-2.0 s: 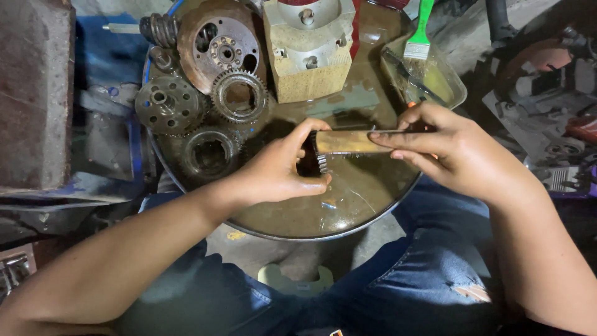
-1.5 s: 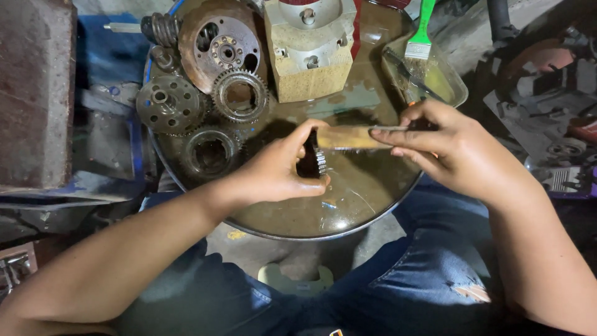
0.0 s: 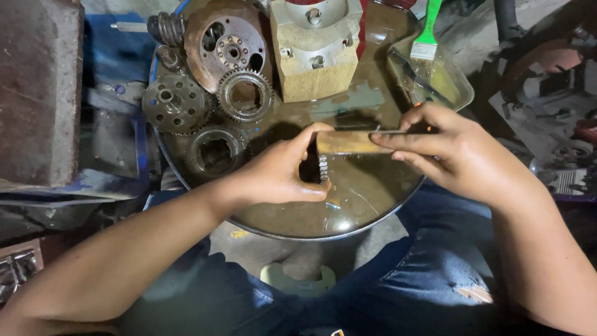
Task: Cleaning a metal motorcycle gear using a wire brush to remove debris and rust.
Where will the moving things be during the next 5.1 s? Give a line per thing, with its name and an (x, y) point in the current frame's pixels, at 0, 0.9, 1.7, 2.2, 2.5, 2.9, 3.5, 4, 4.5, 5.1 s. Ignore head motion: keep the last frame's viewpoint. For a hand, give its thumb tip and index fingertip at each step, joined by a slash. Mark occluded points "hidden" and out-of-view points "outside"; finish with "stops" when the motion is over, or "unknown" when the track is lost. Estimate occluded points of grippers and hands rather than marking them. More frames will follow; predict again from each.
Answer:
left hand: (327, 194)/(338, 133) (329, 186)/(333, 138) (331, 185)/(333, 133) (329, 187)/(332, 140) (332, 191)/(337, 138) (332, 190)/(337, 137) (334, 190)/(335, 145) (339, 190)/(335, 137) (338, 186)/(334, 137) (340, 192)/(338, 142)
right hand: (400, 161)/(378, 136) (399, 169)/(374, 147) (398, 157)/(377, 132) (393, 169)/(369, 145) (399, 165)/(377, 140) (394, 161)/(373, 136) (381, 164)/(370, 131) (366, 140)/(377, 133) (386, 124)/(401, 125) (371, 139)/(386, 136)

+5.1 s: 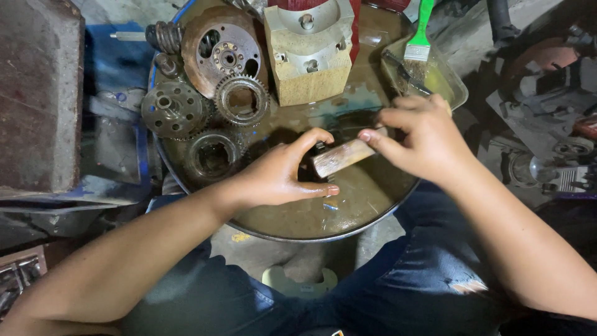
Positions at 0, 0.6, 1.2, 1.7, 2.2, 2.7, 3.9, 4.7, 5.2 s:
wooden-handled wire brush: (357, 149) (363, 142) (366, 137) (365, 137) (350, 152) (323, 155) (357, 132) (358, 138) (359, 130)
left hand: (336, 191)/(334, 142) (334, 194)/(332, 143) (337, 193)/(333, 141) (336, 193)/(332, 144) (339, 192)/(334, 138) (346, 188)/(331, 131) (338, 190)/(327, 128) (336, 196)/(327, 119) (339, 193)/(323, 115)
right hand: (367, 138)/(381, 135) (372, 129)/(389, 129) (373, 124)/(391, 128) (375, 125)/(392, 125) (358, 136)/(376, 141) (329, 138)/(347, 136) (365, 115)/(378, 132) (367, 125)/(380, 137) (371, 115)/(385, 124)

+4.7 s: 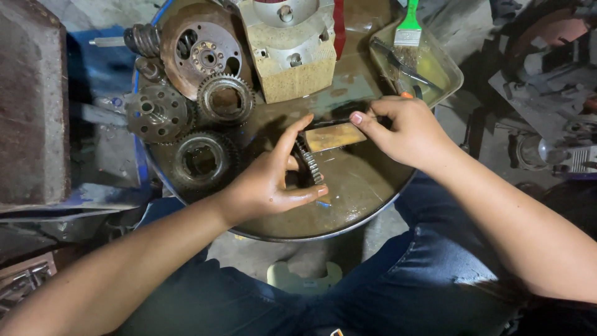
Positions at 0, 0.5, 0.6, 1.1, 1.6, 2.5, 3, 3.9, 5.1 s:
small dark metal gear: (307, 162) (304, 161) (303, 162) (304, 163) (310, 164) (311, 163) (311, 162) (315, 160) (319, 165)
wooden-handled wire brush: (348, 133) (348, 125) (350, 123) (349, 131) (317, 153) (320, 156) (352, 129) (348, 128) (355, 135)
left hand: (325, 196)/(313, 116) (328, 193)/(308, 112) (323, 195)/(305, 117) (324, 193)/(304, 132) (322, 188)/(309, 137) (330, 187)/(313, 136) (331, 188)/(316, 140) (336, 189)/(317, 138) (337, 193)/(323, 144)
right hand: (356, 120)/(371, 131) (358, 110)/(375, 117) (362, 106)/(381, 110) (356, 113)/(386, 116) (323, 136)/(340, 139) (321, 138)/(339, 132) (359, 111)/(376, 109) (349, 111)/(368, 113) (357, 121)/(375, 114)

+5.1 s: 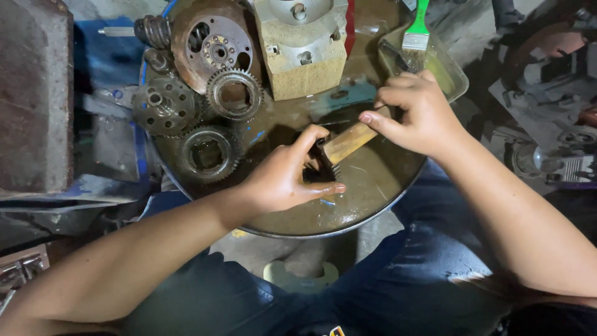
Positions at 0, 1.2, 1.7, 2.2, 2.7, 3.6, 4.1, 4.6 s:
wooden-handled wire brush: (361, 133) (345, 151) (343, 153) (340, 152) (341, 151) (326, 162) stops
right hand: (363, 119)/(381, 113) (347, 137)/(369, 126) (346, 138)/(367, 127) (342, 138)/(363, 129) (342, 137)/(363, 126) (329, 148)/(351, 138) stops

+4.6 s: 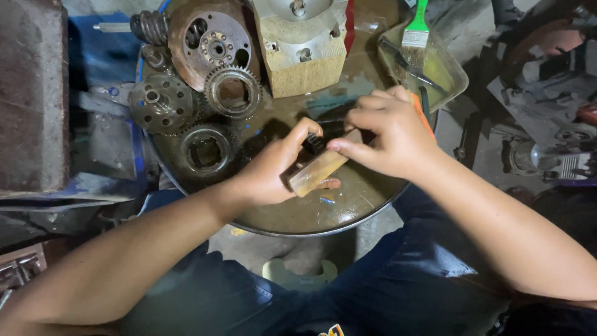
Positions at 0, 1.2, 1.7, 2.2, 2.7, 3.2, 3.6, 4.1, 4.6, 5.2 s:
wooden-handled wire brush: (328, 162) (353, 143) (354, 138) (351, 136) (348, 142) (341, 149) (328, 162) stops
right hand: (331, 148)/(352, 136) (353, 128)/(373, 122) (352, 122)/(372, 116) (352, 123)/(373, 113) (349, 128)/(370, 121) (342, 135)/(362, 126) (328, 147)/(351, 138) (331, 143)/(351, 135) (331, 146)/(352, 132) (330, 147)/(350, 137)

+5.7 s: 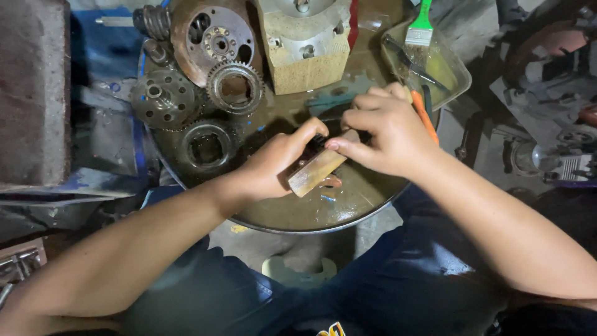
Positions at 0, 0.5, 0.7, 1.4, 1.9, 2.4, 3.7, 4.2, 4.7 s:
wooden-handled wire brush: (326, 162) (328, 162) (353, 135) (345, 142) (347, 142) (355, 134) (321, 167) (360, 135) (334, 163)
right hand: (330, 147)/(349, 136) (329, 146)/(350, 135) (351, 119)/(371, 114) (346, 128)/(365, 120) (349, 126)/(368, 119) (356, 118)/(376, 113) (325, 150)/(344, 141) (361, 117)/(380, 113) (337, 147)/(360, 134)

